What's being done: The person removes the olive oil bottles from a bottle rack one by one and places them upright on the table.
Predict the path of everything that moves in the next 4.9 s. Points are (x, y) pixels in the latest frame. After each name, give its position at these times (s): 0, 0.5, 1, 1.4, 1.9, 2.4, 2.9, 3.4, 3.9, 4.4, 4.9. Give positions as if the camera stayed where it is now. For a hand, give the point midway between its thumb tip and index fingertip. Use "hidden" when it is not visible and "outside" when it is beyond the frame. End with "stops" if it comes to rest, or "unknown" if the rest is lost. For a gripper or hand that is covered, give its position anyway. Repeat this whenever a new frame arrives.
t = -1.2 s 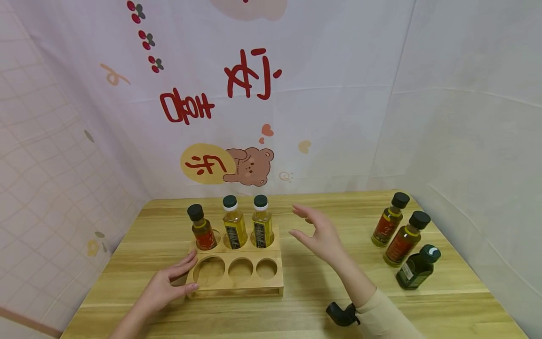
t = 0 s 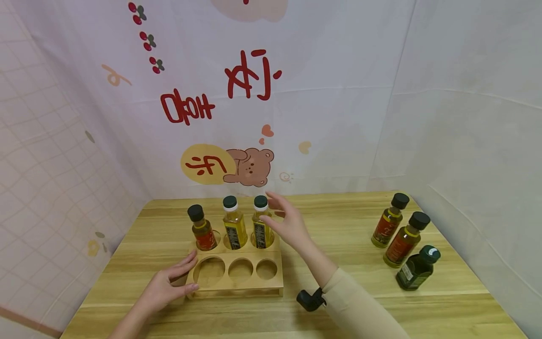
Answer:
yellow oil bottle with green and white cap: (263, 225) (263, 225) (262, 225) (262, 226) (262, 225) (265, 220) (286, 217) (321, 218) (347, 220) (355, 221) (355, 220)
right hand: (263, 205) (260, 204) (258, 205) (257, 207) (258, 208) (266, 199) (288, 193) (327, 194) (354, 196) (363, 196) (365, 197)

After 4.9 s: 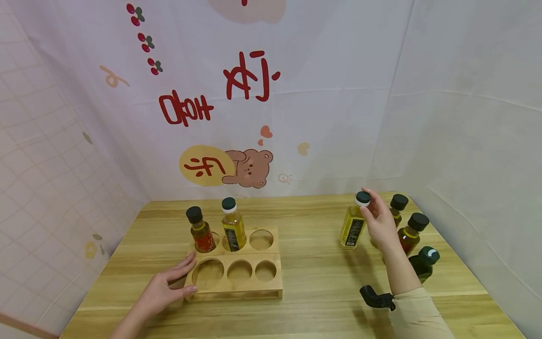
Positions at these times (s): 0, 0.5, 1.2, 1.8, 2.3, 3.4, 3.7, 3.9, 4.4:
right hand: (364, 198) (366, 198) (369, 208) (371, 215) (362, 224) (304, 232) (283, 230) (271, 229) (250, 216)

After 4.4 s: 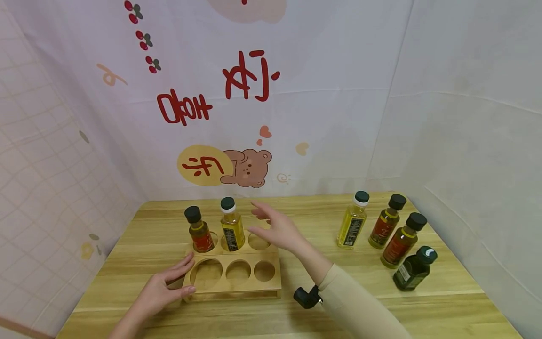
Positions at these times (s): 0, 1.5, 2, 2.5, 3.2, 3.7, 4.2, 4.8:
yellow oil bottle with green and white cap: (232, 226) (230, 226) (231, 228) (232, 229) (233, 218) (260, 218) (301, 228) (341, 241)
right hand: (249, 215) (225, 208) (224, 210) (225, 211) (230, 197) (258, 195) (304, 205) (347, 221)

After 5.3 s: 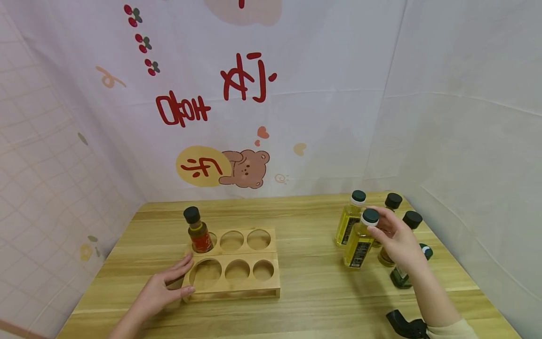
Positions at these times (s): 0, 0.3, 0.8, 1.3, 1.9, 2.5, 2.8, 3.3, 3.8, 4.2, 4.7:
right hand: (369, 220) (373, 220) (371, 220) (371, 221) (372, 220) (378, 223) (383, 224) (386, 226) (378, 229) (354, 232) (310, 235)

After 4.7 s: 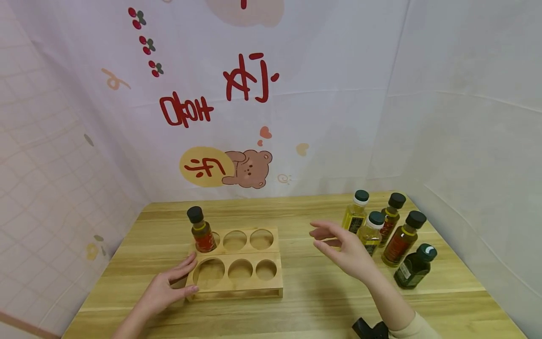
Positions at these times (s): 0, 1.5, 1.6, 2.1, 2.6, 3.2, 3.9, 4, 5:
right hand: (313, 235) (232, 231) (229, 230) (222, 227) (216, 221) (200, 213) (193, 213) stops

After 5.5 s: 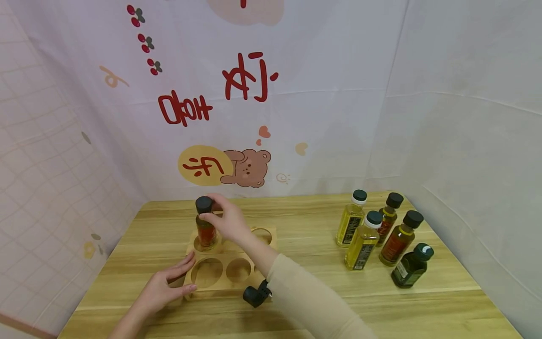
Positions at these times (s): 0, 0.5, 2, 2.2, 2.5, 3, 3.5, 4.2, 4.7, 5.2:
red-labelled oil bottle with black cap: (205, 224) (223, 217) (306, 233) (316, 237) (331, 244) (357, 256) (373, 264) (377, 267) stops
right hand: (199, 207) (218, 195) (310, 213) (320, 218) (336, 225) (365, 237) (382, 246) (387, 249) (389, 248) (392, 244)

